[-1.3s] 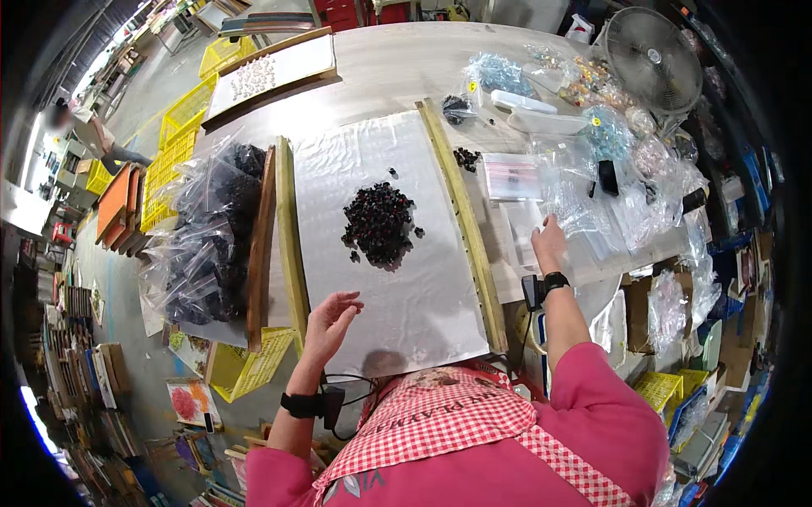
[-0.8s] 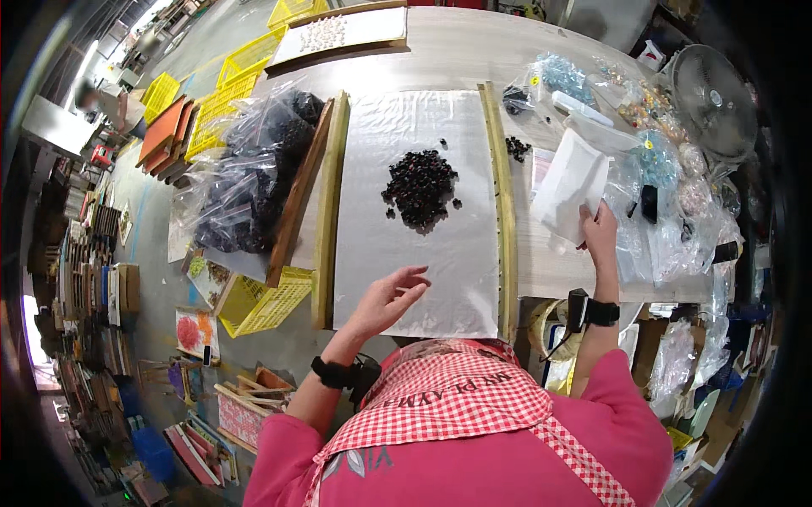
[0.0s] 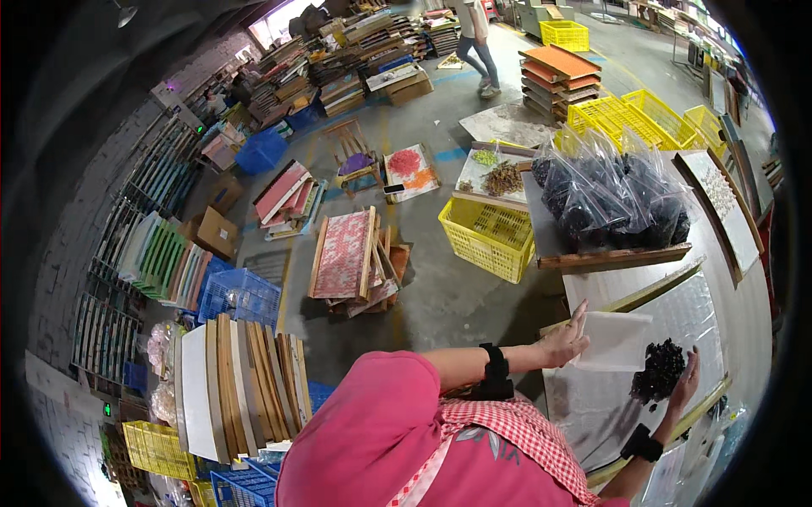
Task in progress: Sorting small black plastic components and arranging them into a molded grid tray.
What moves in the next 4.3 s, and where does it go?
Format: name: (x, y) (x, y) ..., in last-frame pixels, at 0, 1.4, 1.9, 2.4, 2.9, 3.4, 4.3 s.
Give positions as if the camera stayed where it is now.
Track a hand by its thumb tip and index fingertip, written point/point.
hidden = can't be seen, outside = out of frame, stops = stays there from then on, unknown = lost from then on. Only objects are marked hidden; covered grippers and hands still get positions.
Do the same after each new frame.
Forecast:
translucent white plastic container: (612, 341) (606, 347) (625, 362) (617, 362) (615, 357) (609, 345) (615, 346)
pile of small black plastic pieces: (660, 370) (654, 366) (655, 368) (624, 366) (615, 358) (609, 346) (614, 348)
left hand: (585, 342)/(580, 304) (599, 336)/(593, 311) (621, 355)/(611, 331) (607, 359)/(605, 339) (587, 352)/(594, 336) (590, 337)/(585, 319) (596, 339)/(591, 322)
right hand: (690, 357)/(690, 347) (672, 350)/(673, 344) (672, 349)/(671, 347) (652, 352)/(647, 349) (648, 384)/(653, 386) (678, 332)/(679, 335) (653, 338)/(658, 327)

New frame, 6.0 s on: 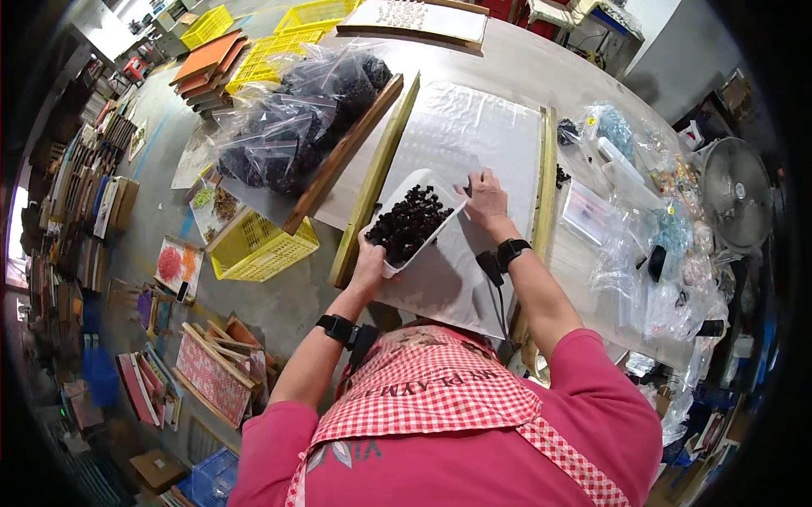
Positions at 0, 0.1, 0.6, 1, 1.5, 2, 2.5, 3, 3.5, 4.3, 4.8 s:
translucent white plastic container: (414, 221) (419, 231) (401, 258) (395, 290) (389, 293) (403, 261) (447, 215) (544, 208) hidden hidden hidden
pile of small black plastic pieces: (409, 224) (414, 235) (401, 258) (390, 295) (385, 299) (400, 265) (449, 214) (545, 209) hidden hidden hidden
left hand: (383, 249)/(377, 226) (382, 258)/(376, 231) (376, 270)/(368, 243) (353, 315)/(351, 284) (355, 321)/(350, 292) (377, 286)/(372, 257) (425, 235)/(406, 204) (506, 228)/(492, 190) (349, 223)/(341, 203) (362, 235)/(344, 224) (391, 227)/(379, 226)
right hand: (468, 185)/(478, 181) (453, 192)/(460, 190) (406, 222)/(413, 217) (386, 215)/(383, 206) (448, 241)/(441, 234) (439, 239)/(430, 228) (511, 234)/(510, 215) (506, 238)/(509, 222) (536, 233)/(541, 222) (559, 235)/(566, 225) (564, 233)/(574, 222)

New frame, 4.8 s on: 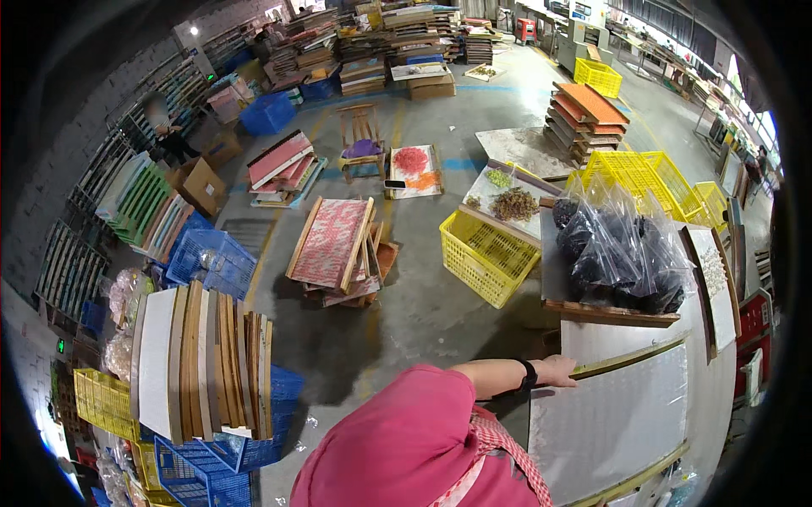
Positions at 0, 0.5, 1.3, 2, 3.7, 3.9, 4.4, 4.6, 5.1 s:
flat white tray with yellowish wooden rails: (612, 425) (607, 415) (316, 322) (129, 380) (126, 325) stops
left hand: (575, 386)/(569, 374) (560, 375)/(559, 375) (237, 337)/(231, 324) (123, 408)/(118, 404) (107, 375)/(107, 368) (114, 360)/(113, 349) (224, 354)/(239, 344) (227, 327)/(237, 312) (186, 492)/(183, 486)
right hand: outside (605, 441)/(611, 439) (436, 331)/(445, 311) (170, 376)/(178, 371) (215, 365)/(224, 367) (275, 363)/(281, 365) (432, 432)/(434, 430) (452, 447)/(452, 446) (411, 386)/(412, 384)

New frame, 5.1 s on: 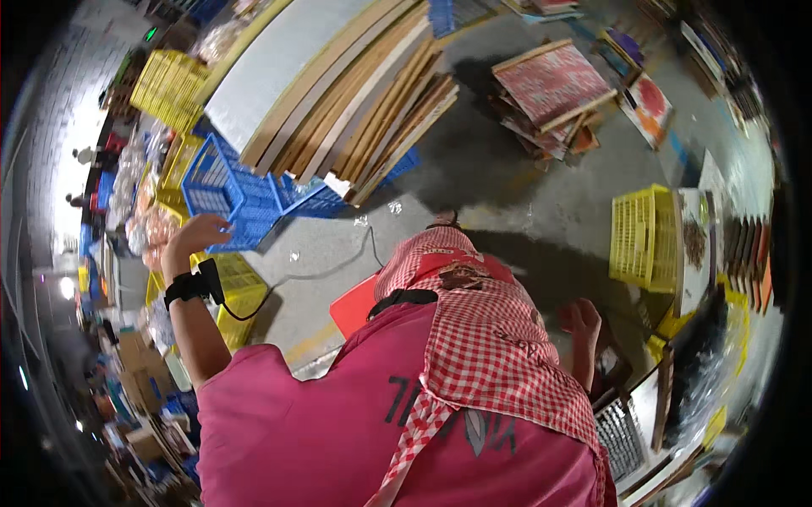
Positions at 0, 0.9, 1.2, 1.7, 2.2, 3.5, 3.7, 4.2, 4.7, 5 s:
left hand: (229, 235)/(228, 222) (677, 248)/(687, 249) (652, 331)/(655, 334) (619, 381)/(625, 377) (618, 388)/(617, 385) stops
right hand: (574, 303)/(572, 300) (536, 382)/(537, 379) (505, 411)/(505, 407) (500, 449)/(500, 458) (505, 445)/(514, 462) (529, 434)/(543, 445) (530, 432)/(544, 443) (538, 426)/(553, 435) (549, 424)/(565, 431) (554, 425)/(569, 432)

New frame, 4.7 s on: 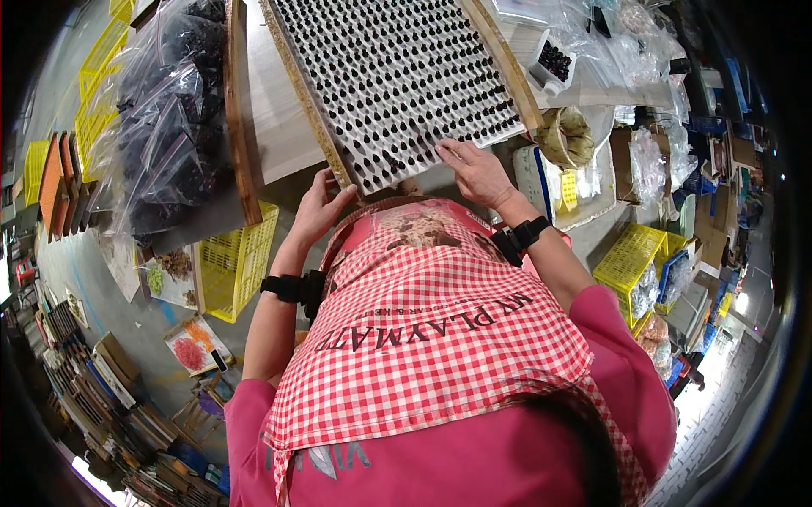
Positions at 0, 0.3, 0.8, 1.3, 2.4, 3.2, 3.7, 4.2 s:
right hand: (461, 172)/(440, 149) (457, 171)/(436, 147) (438, 172)/(414, 155) (430, 177)/(405, 162) (411, 164)/(391, 158) (404, 165)/(391, 154) (462, 123)/(463, 108) (511, 87)/(512, 82)

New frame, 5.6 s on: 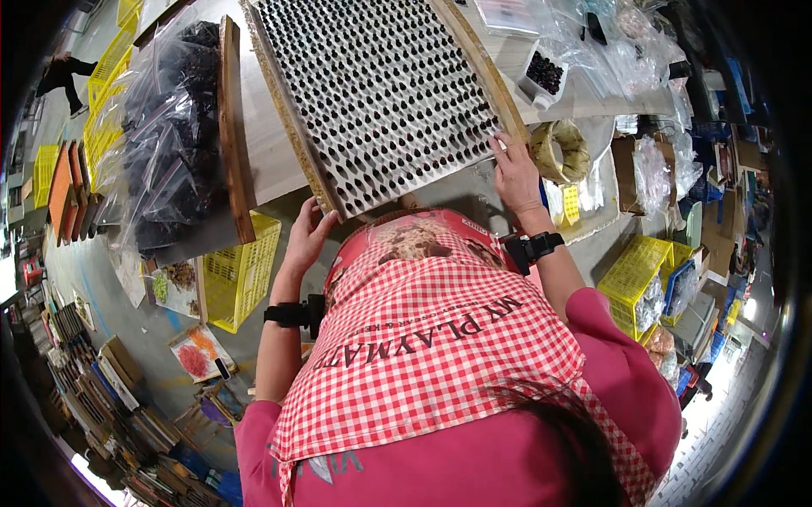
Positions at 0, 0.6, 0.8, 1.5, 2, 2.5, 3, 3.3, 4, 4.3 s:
right hand: (501, 166)/(492, 140) (486, 173)/(472, 148) (496, 155)/(486, 128) (492, 151)/(478, 126) (481, 156)/(464, 132) (467, 163)/(449, 141) (454, 166)/(430, 146) (435, 173)/(415, 155) (420, 178)/(396, 163) (403, 189)/(384, 169)

